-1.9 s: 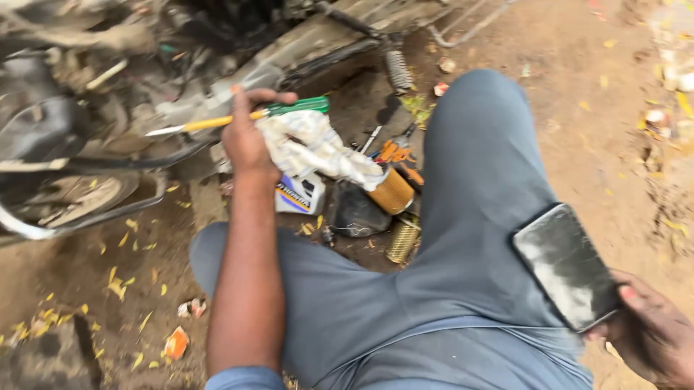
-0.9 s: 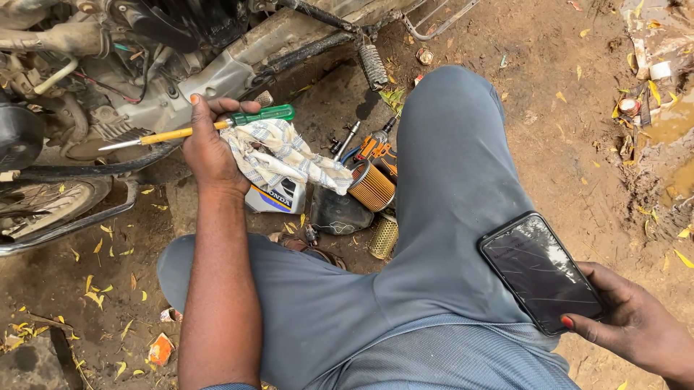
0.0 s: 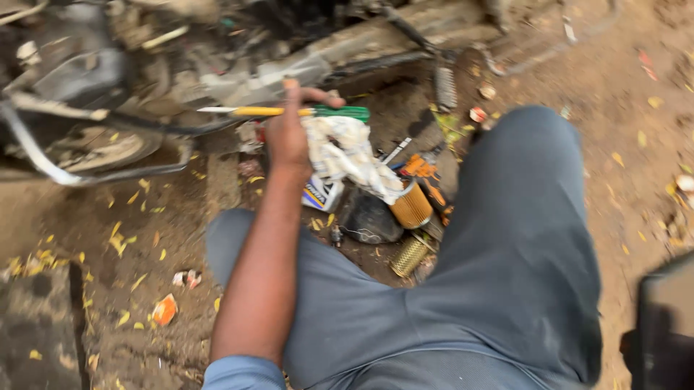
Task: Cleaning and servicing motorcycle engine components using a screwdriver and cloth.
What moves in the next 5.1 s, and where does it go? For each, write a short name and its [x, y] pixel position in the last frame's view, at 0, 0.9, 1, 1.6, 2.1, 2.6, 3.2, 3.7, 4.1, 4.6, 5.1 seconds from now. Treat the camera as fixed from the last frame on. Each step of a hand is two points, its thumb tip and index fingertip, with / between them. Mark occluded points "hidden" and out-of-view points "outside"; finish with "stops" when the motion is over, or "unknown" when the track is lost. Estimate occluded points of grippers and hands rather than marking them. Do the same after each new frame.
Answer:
green-handled screwdriver with yellow shaft: [284, 112] [329, 117] [330, 117] [332, 124] [347, 114] [338, 95] [333, 81] [343, 72] [327, 76] [309, 93] [309, 81]
white checked cloth rag: [345, 154] [368, 172] [370, 173] [347, 187] [368, 192] [373, 142] [379, 148] [379, 153] [370, 154] [372, 161] [378, 167]
black smartphone with cracked screen: [667, 325] [380, 308] [376, 316] hidden hidden hidden hidden hidden hidden hidden hidden
left hand: [288, 83]/[322, 96] [333, 97]/[360, 112] [337, 97]/[364, 113] [343, 108]/[352, 132] [362, 112]/[372, 139] [340, 70]/[352, 78] [345, 70]/[363, 63] [365, 67]/[343, 40] [359, 72]/[320, 55] [362, 85]/[320, 55] [368, 100]/[337, 71]
right hand: outside/[634, 312] [429, 295]/[405, 278] [426, 295]/[401, 283] unknown

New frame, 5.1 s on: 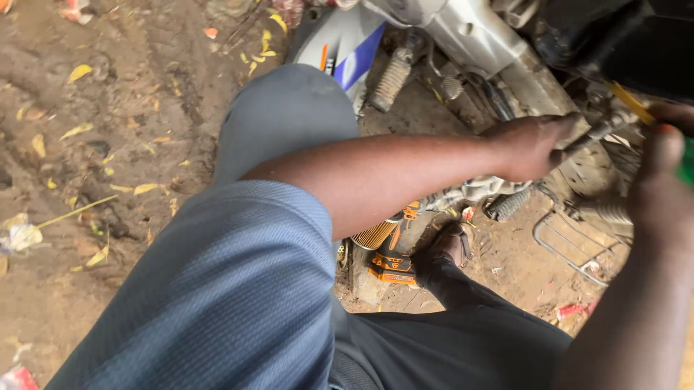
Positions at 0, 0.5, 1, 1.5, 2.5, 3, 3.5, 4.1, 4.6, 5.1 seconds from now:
green-handled screwdriver with yellow shaft: [647, 118] [646, 123] [653, 121] [652, 113] [661, 142] [655, 142] [648, 130] [656, 128] [656, 123] [663, 118]
white checked cloth rag: [468, 192] [468, 190] [469, 191] [466, 186] [467, 189] [464, 184] [467, 182] [467, 178] stops
left hand: [558, 158]/[577, 107] [543, 162]/[572, 122] [547, 167]/[572, 126] [547, 170]/[569, 128] [545, 161]/[550, 126] [543, 154]/[547, 114] [543, 153]/[550, 116] [542, 154]/[549, 110] [537, 154]/[545, 112] [538, 154]/[544, 114]
right hand: [656, 127]/[650, 113] [659, 128]/[645, 118] [682, 141]/[665, 132] [674, 132]/[664, 123] [689, 154]/[674, 140] [682, 158]/[665, 140] [667, 150]/[655, 134] [669, 136]/[651, 139] [678, 131]/[657, 123] [681, 133]/[670, 125]

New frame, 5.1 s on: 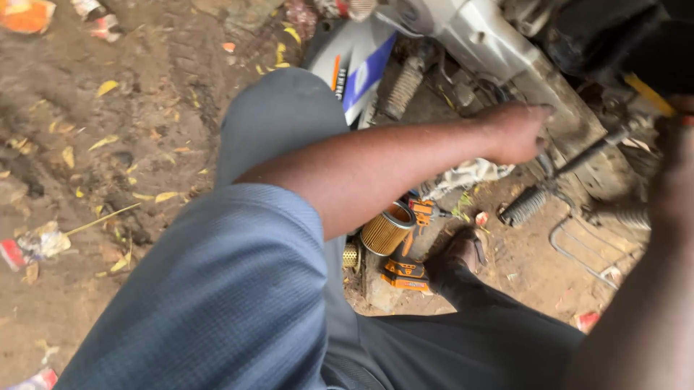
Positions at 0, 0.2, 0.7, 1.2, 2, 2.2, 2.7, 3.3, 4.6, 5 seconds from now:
green-handled screwdriver with yellow shaft: [666, 108] [672, 118] [668, 120] [667, 126] [516, 125] [478, 129] [481, 125] [492, 108] [549, 137] [550, 121]
white checked cloth rag: [468, 175] [473, 179] [466, 179] [467, 181] [551, 195] [661, 102] [540, 173] [501, 207] [482, 162] [488, 174]
left hand: [542, 151]/[547, 112] [540, 148]/[534, 129] [535, 147]/[523, 142] [538, 148]/[520, 143] [548, 97]/[536, 112] [506, 103]/[502, 116] [511, 105]/[512, 116] [508, 105]/[500, 122] [548, 135]/[520, 122] [536, 132]/[553, 110]
right hand: [684, 122]/[674, 116] [688, 119]/[670, 111] outside/[686, 115] outside/[681, 115] [610, 178]/[617, 152] [634, 140]/[676, 103] [577, 110]/[578, 89] [516, 197]/[511, 186] [523, 156]/[554, 130] [535, 135]/[564, 108]

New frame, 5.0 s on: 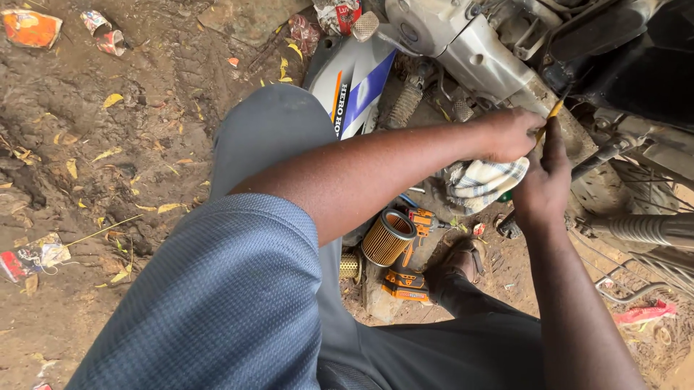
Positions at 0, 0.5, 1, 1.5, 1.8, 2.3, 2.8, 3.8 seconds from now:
green-handled screwdriver with yellow shaft: [542, 132] [550, 132] [549, 135] [549, 133] [546, 134] [553, 123] [556, 138] [555, 136]
white checked cloth rag: [483, 182] [489, 179] [489, 181] [485, 176] [482, 180] [484, 178] [475, 176] [459, 182]
left hand: [529, 143]/[545, 121] [537, 137]/[550, 133] [541, 140]/[546, 143] [540, 134]/[548, 135] [535, 134]/[551, 128] [539, 135]/[554, 130] [522, 136]/[519, 129] [506, 144]/[504, 140]
right hand: [527, 146]/[555, 120] [539, 141]/[561, 117] [538, 142]/[559, 116] [538, 139]/[562, 113] [535, 137]/[561, 112] [546, 128]/[568, 105] [553, 152]/[562, 118] [558, 145]/[563, 112]

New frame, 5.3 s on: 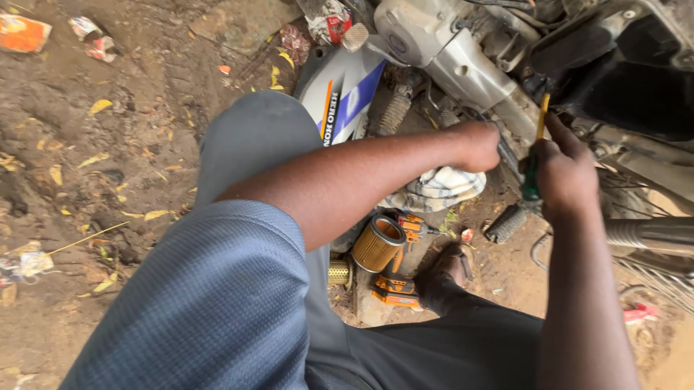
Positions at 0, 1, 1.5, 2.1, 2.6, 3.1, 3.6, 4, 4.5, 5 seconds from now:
green-handled screwdriver with yellow shaft: [540, 132] [536, 132] [538, 130] [536, 131] [540, 124] [538, 128] [527, 128] [532, 129] [538, 125] [535, 122]
white checked cloth rag: [442, 188] [442, 184] [435, 186] [438, 188] [434, 184] [435, 184] [438, 186] [430, 182] stops
left hand: [488, 156]/[485, 151] [486, 157]/[481, 152] [484, 159]/[477, 153] [486, 159]/[479, 154] [486, 159]/[479, 154] [483, 158]/[477, 154] [483, 158]/[479, 151] [481, 159]/[474, 154] [479, 161]/[471, 157] [478, 166]/[470, 159]
right hand: [540, 143]/[543, 117] [537, 148]/[539, 120] [542, 140]/[542, 110] [547, 140]/[542, 109] [556, 135]/[545, 107] [551, 137]/[545, 109] [528, 135]/[533, 109] [535, 140]/[537, 115] [548, 133]/[544, 106] [542, 134]/[543, 107]

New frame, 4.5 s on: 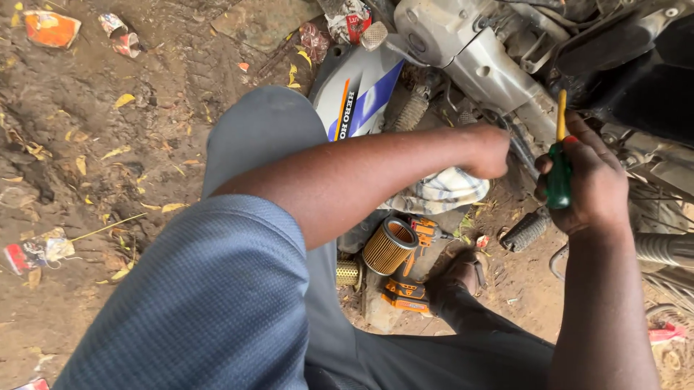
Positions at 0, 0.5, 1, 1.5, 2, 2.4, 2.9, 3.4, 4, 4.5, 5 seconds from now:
green-handled screwdriver with yellow shaft: [561, 130] [558, 127] [543, 143] [506, 134] [509, 136] [514, 143] [550, 135] [535, 133] [545, 133] [550, 130] [552, 121]
white checked cloth rag: [442, 190] [445, 189] [443, 186] [427, 166] [430, 166] [427, 167] [426, 169] [421, 171] [425, 178] [425, 178] [420, 184]
left hand: [496, 166]/[488, 161] [495, 170]/[487, 163] [493, 167]/[487, 158] [465, 136]/[459, 122] [454, 131]/[450, 117] [453, 132]/[451, 123] [447, 142]/[449, 127] [444, 151]/[448, 134] [444, 153]/[447, 142] [441, 156]/[447, 146] [439, 165]/[443, 151]
right hand: [571, 139]/[568, 111] [564, 140]/[567, 111] [541, 157]/[549, 125] [477, 147]/[525, 121] [477, 153]/[527, 123] [488, 155]/[532, 123] [529, 147]/[560, 119] [515, 146]/[547, 116] [526, 139]/[555, 111] [530, 140]/[560, 109] [534, 132]/[567, 98]

